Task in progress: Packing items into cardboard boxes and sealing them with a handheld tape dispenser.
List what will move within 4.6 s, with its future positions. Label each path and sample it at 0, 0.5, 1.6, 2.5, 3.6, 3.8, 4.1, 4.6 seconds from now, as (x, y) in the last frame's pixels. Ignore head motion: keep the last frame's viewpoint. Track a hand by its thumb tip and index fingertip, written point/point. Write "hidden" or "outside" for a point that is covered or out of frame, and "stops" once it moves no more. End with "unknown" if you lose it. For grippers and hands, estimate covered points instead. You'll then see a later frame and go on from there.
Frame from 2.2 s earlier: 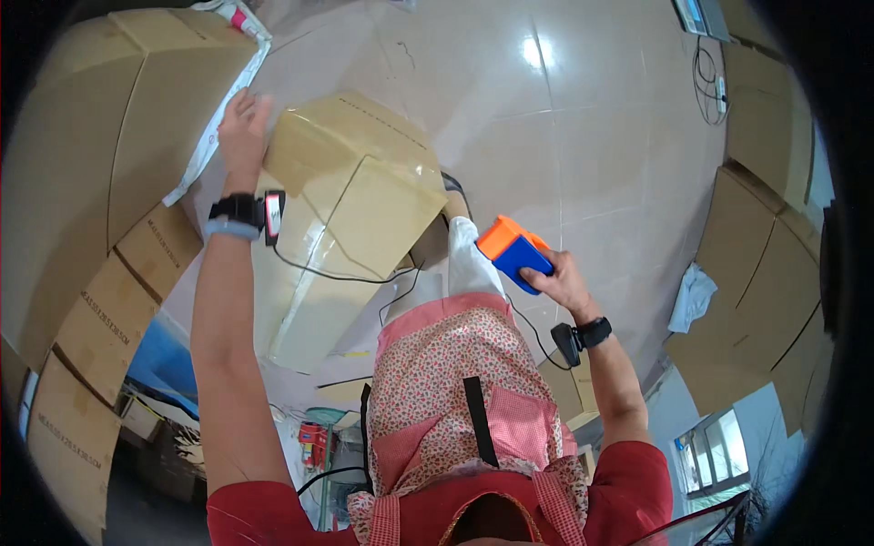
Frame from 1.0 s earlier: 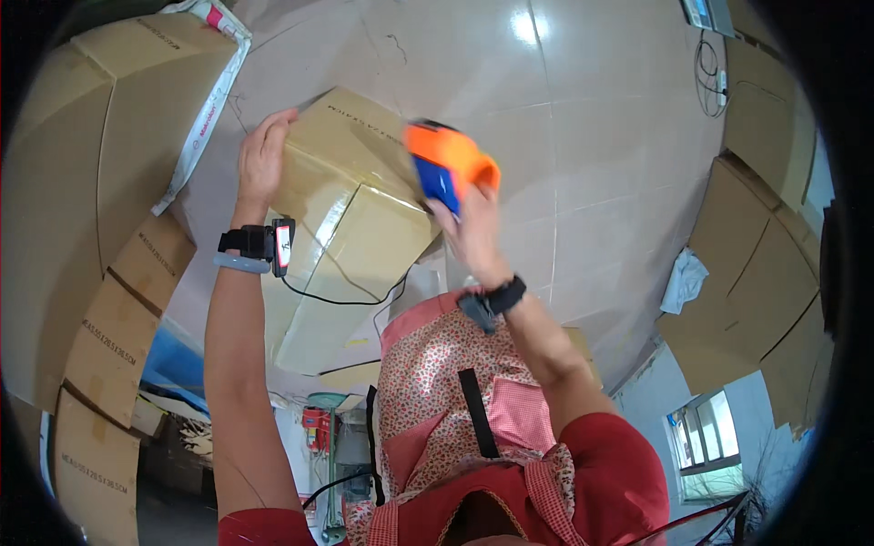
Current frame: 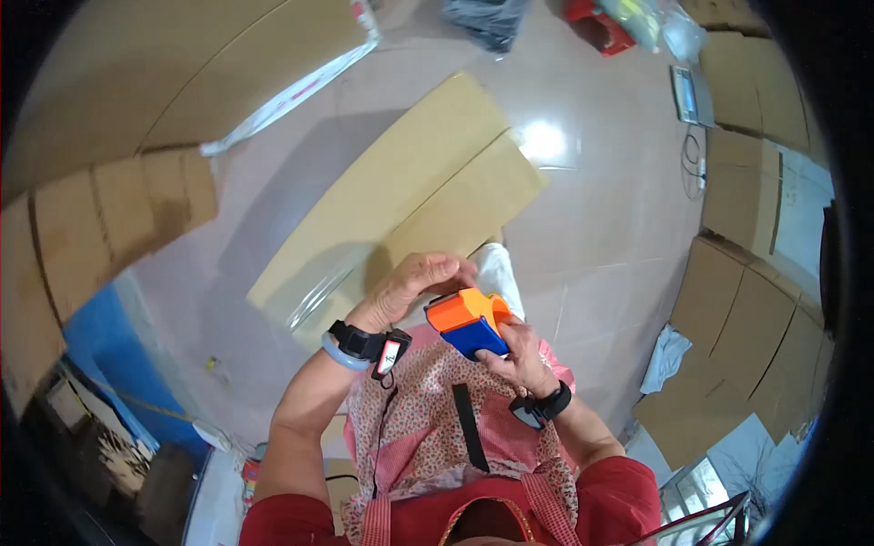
orange and blue tape dispenser: (471, 324) (369, 408) (384, 395) (424, 372) (564, 85) (541, 79) (403, 157) (385, 465)
long sealed cardboard box: (399, 205) (399, 205) (399, 205) (406, 232) (428, 213) (437, 243) (417, 311) (467, 441)
left hand: (457, 269)/(470, 269) (295, 343)/(302, 343) (298, 354)/(307, 365) (318, 323)/(331, 310) (275, 326)/(278, 320) (327, 377)/(327, 367) (370, 432)/(368, 422) (509, 473)/(513, 463)
right hand: (481, 353)/(491, 335) (373, 425)/(382, 410) (382, 410)/(396, 406) (415, 372)/(436, 374) (555, 84)/(553, 89) (529, 76)/(531, 81) (398, 170)/(411, 156) (390, 468)/(386, 460)

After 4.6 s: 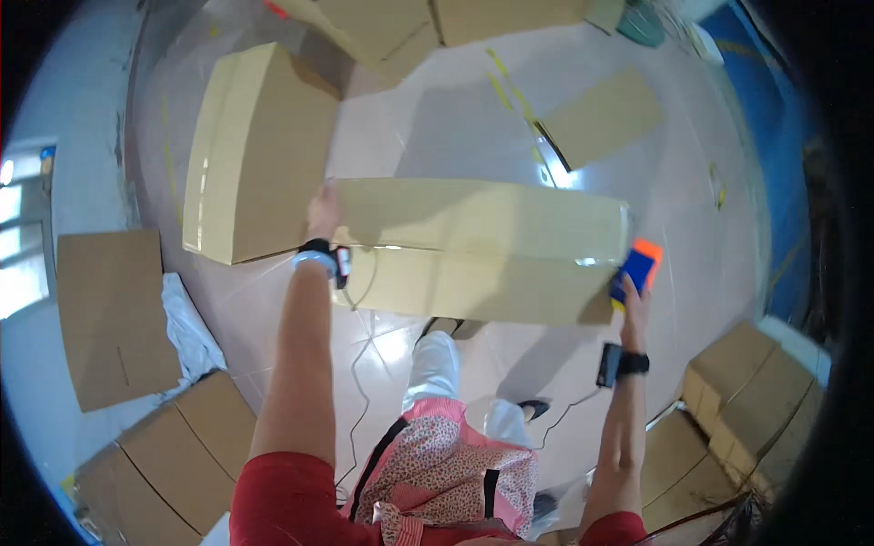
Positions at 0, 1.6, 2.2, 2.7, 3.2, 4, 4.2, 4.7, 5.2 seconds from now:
orange and blue tape dispenser: (636, 270) (563, 364) (484, 428) (435, 473) (515, 493) (477, 475) stops
long sealed cardboard box: (478, 251) (428, 153) stops
long open cardboard box: (376, 30) (348, 10) outside (675, 365) (636, 380) (555, 370) (566, 368) (572, 361) (576, 383)
flat cardboard insert sheet: hidden hidden hidden hidden (672, 381) (617, 412) (622, 408) (614, 453) (611, 474)
left hand: (346, 187)/(342, 193) (263, 19)/(268, 21) unknown
right hand: (634, 278)/(632, 275) (541, 362)/(544, 375) (471, 425)/(469, 425) (428, 469)/(426, 463) (515, 497)/(512, 482) (476, 455)/(465, 464) stops

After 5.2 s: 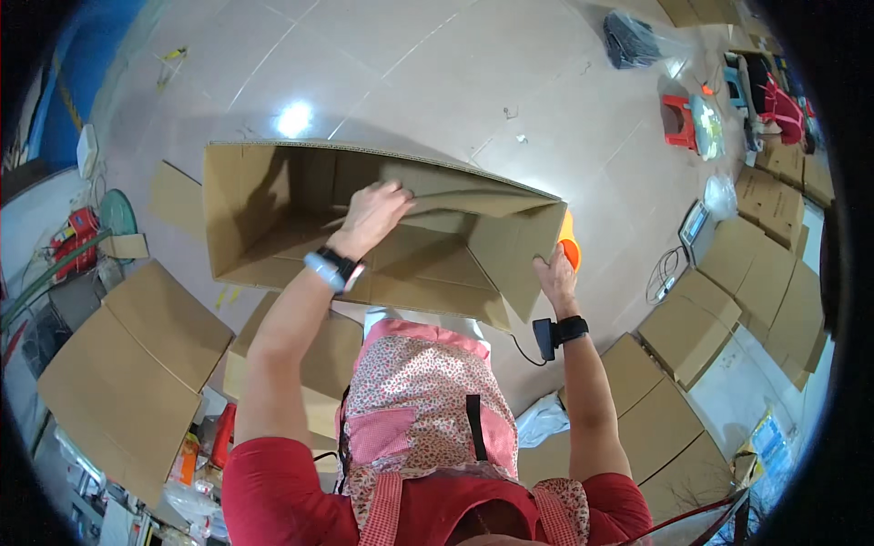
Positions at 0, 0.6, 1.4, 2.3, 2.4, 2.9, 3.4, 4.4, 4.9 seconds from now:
orange and blue tape dispenser: (567, 240) (565, 235) (562, 227) (431, 192) (491, 217) (663, 316) (705, 249) (731, 180) (730, 175)
long open cardboard box: (385, 232) (381, 239) (378, 232) (254, 205) (241, 193) (263, 159) stops
flat cardboard insert sheet: (444, 207) (370, 217) (361, 204) (285, 191) (285, 191) hidden hidden hidden hidden
cardboard box with taped bottom and printed measurements: outside outside outside outside outside outside outside outside (769, 65)
left hand: (398, 207)/(401, 195) (303, 246)/(321, 249) (320, 236)/(338, 236) (255, 297)/(250, 274) (254, 283)/(243, 261) (546, 176)/(527, 166) (691, 74)/(686, 67) (715, 2)/outside unknown
right hand: (536, 255)/(553, 247) (534, 253)/(551, 245) (533, 249)/(550, 242) (430, 207)/(428, 197) (487, 237)/(485, 226) (665, 317)/(659, 323) (709, 249)/(701, 261) (734, 178)/(728, 182) (732, 173)/(725, 175)

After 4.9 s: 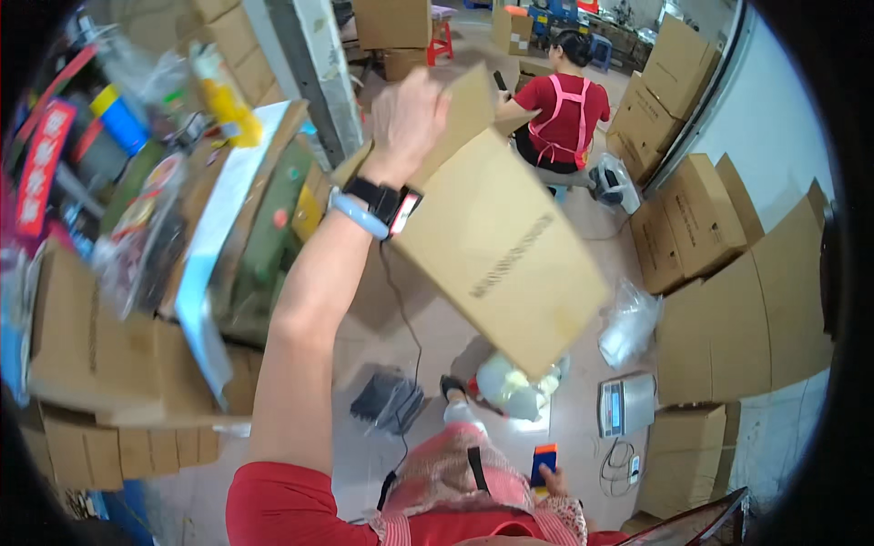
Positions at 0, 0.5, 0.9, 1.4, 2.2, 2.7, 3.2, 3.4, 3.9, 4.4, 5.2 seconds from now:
orange and blue tape dispenser: (545, 464) outside outside outside outside outside (317, 541) (319, 541) outside outside outside
cardboard box with taped bottom and printed measurements: (485, 232) hidden hidden hidden outside outside (277, 543) (275, 522) (261, 543) stops
right hand: (542, 465)/(539, 468) (595, 515)/(576, 511) outside outside outside outside outside/(318, 539) outside/(324, 542) outside outside outside

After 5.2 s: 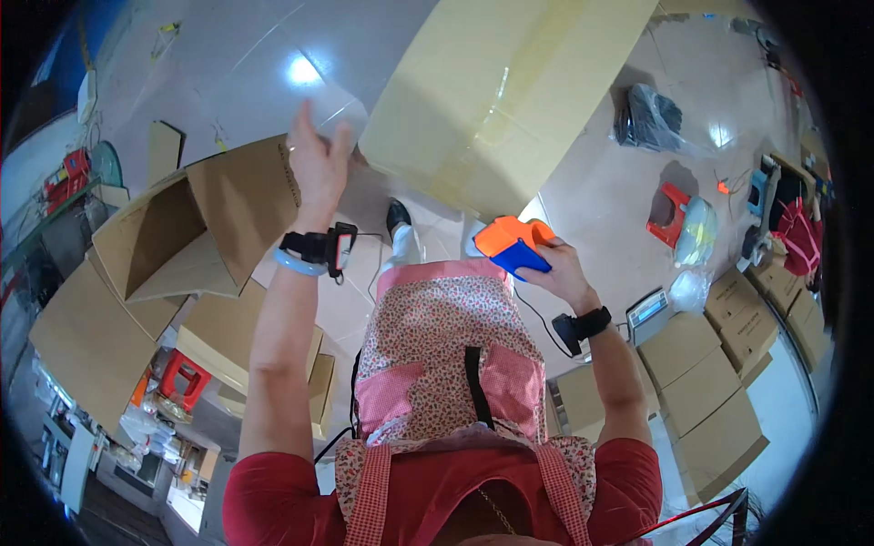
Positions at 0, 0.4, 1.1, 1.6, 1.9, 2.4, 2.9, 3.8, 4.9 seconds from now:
orange and blue tape dispenser: (515, 244) (558, 280) (524, 223) (497, 207) (450, 157) (384, 127) (361, 127) (372, 140) (449, 174)
cardboard box with taped bottom and printed measurements: (505, 96) (505, 96) (504, 101) (484, 68) (401, 28) (404, 9) (400, 6) (484, 38) (515, 58)
left hand: (339, 123)/(311, 102) (374, 112)/(340, 87) (418, 136)/(412, 121) (381, 94)/(360, 70) outside (229, 29)/(244, 42) (224, 30)/(239, 44) outside (339, 123)/(362, 127)
right hand: (518, 274)/(528, 251) (561, 302)/(570, 285) (518, 232)/(534, 232) (498, 225)/(515, 220) (452, 181)/(474, 174) (376, 146)/(398, 141) (351, 142)/(372, 137) (363, 132)/(395, 136) (461, 147)/(450, 157)

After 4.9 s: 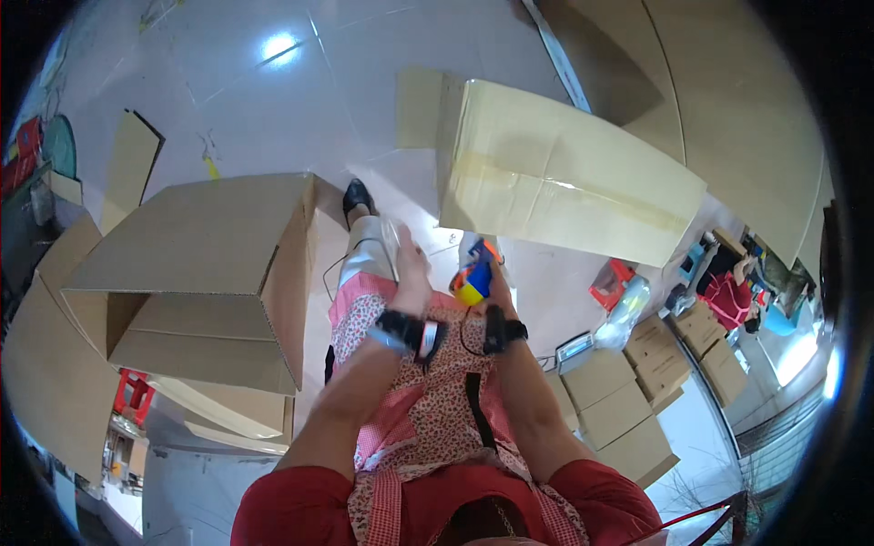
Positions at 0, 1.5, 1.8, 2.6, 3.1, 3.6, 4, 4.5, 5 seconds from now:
orange and blue tape dispenser: (475, 274) (644, 316) (643, 313) (622, 322) (591, 280) (641, 302) (614, 255) (639, 252) (660, 230)
left hand: (402, 224)/(416, 224) (720, 193)/(715, 193) (709, 173)/(703, 170) (695, 185)/(691, 176) (696, 199)/(691, 192) (694, 190)/(688, 181) (692, 183)/(684, 176) (696, 177)/(686, 171) (695, 179)/(692, 171)
right hand: (492, 255)/(477, 257) (647, 326)/(637, 321) (648, 323)/(635, 322) (627, 327)/(613, 328) (584, 264)/(591, 273) (645, 307)/(635, 294) (618, 259)/(603, 255) (638, 258)/(630, 265) (656, 232)/(655, 238)

